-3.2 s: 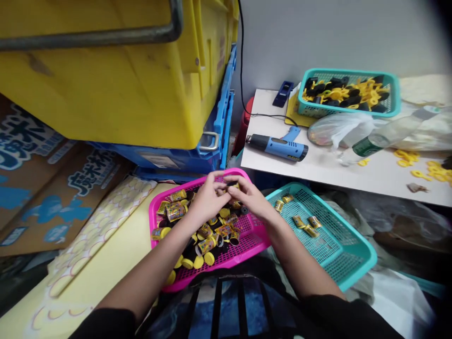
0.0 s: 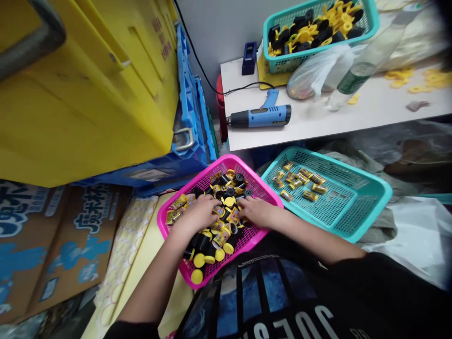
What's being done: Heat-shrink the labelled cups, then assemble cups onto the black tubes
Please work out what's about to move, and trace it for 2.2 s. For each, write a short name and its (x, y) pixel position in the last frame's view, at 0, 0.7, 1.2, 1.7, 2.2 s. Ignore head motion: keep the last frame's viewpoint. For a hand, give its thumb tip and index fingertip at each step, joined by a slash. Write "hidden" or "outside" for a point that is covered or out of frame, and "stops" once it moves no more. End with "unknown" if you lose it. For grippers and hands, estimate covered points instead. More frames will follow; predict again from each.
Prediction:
left hand: (221, 208)/(224, 204) (222, 191)/(222, 186) (207, 224)/(211, 216) (247, 195)/(247, 185) (222, 235)/(221, 230)
right hand: (245, 215)/(240, 219) (277, 194)/(272, 187) (215, 228)/(219, 217) (282, 188)/(291, 188) (237, 227)/(235, 221)

